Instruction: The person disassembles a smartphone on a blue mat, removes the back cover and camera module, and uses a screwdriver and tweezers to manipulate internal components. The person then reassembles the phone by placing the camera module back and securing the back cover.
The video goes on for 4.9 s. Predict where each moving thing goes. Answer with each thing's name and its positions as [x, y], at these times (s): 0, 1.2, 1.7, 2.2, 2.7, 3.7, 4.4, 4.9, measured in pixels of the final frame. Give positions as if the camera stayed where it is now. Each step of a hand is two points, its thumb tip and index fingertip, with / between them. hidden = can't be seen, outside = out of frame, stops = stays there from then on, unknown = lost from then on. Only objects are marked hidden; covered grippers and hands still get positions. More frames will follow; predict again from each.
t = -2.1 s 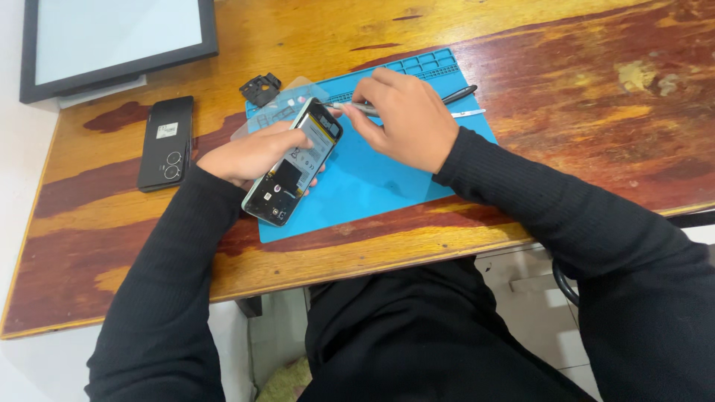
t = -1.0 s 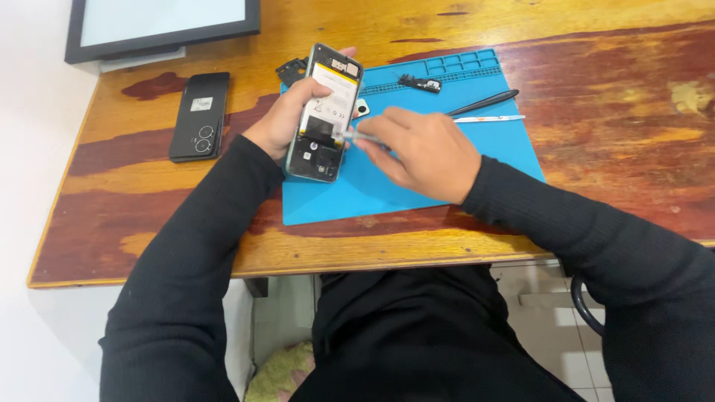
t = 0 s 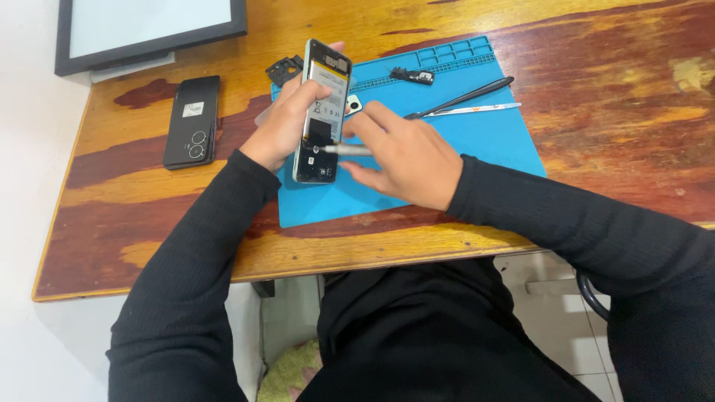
opened smartphone with exposed battery: [322, 113] [323, 111] [320, 112] [322, 113] [320, 113] [324, 112] [334, 116] [331, 137]
silver precision screwdriver: [349, 150] [348, 148] [348, 150] [350, 152] [368, 146] [389, 93] [362, 199] [357, 204]
left hand: [322, 88]/[341, 45] [320, 90]/[338, 53] [320, 90]/[341, 50] [325, 87]/[347, 44] [317, 87]/[341, 52] [327, 79]/[345, 56] [355, 93]/[348, 59] [358, 130]/[345, 66]
right hand: [349, 167]/[356, 138] [341, 150]/[357, 135] [343, 172]/[349, 129] [351, 160]/[359, 138] [362, 154]/[374, 141] [381, 102]/[401, 95] [370, 204]/[318, 164] [364, 209]/[319, 171]

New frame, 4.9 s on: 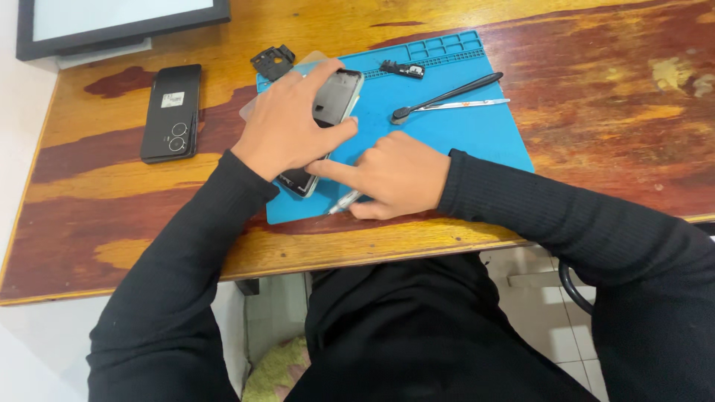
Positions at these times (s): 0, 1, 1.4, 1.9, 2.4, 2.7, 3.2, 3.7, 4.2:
opened smartphone with exposed battery: [321, 132] [267, 73] [215, 38] [179, 45] [210, 56] [209, 55] [203, 52] [208, 55] [314, 96]
silver precision screwdriver: [346, 201] [364, 150] [350, 159] [369, 164] stops
small black speaker module: [402, 69] [402, 69] [402, 69] [391, 72] [386, 75] [392, 73] [265, 177] [379, 71] hidden
left hand: [349, 125]/[335, 60] [248, 39]/[294, 44] [200, 13]/outside [170, 23]/[180, 4] [216, 32]/[208, 20] [213, 28]/[203, 12] [197, 13]/[201, 21] [208, 16]/[220, 15] [254, 30]/[347, 46]
right hand: [354, 205]/[309, 166] [365, 161]/[369, 150] [352, 170]/[350, 152] [389, 83]/[393, 72] [395, 85]/[392, 75] [397, 84]/[397, 73] [282, 185]/[279, 169] [385, 85]/[387, 64] [392, 86]/[406, 72]

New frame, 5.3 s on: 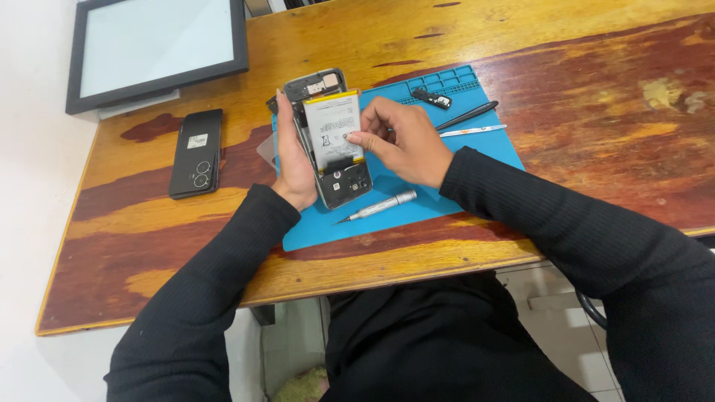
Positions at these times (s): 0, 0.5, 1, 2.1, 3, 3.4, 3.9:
opened smartphone with exposed battery: [327, 138] [327, 141] [290, 123] [291, 123] [295, 123] [295, 126] [290, 128]
silver precision screwdriver: [380, 207] [380, 207] [347, 172] [329, 175] [314, 175] [311, 179] hidden
left hand: [275, 95]/[345, 91] [334, 128]/[352, 101] [290, 119]/[308, 84] [292, 126]/[312, 83] [299, 137]/[318, 90] stops
right hand: [351, 140]/[367, 134] [343, 150]/[374, 152] [359, 181]/[366, 167] [329, 180]/[334, 164] [339, 186]/[331, 174] [321, 187]/[348, 181] [339, 188]/[333, 180]

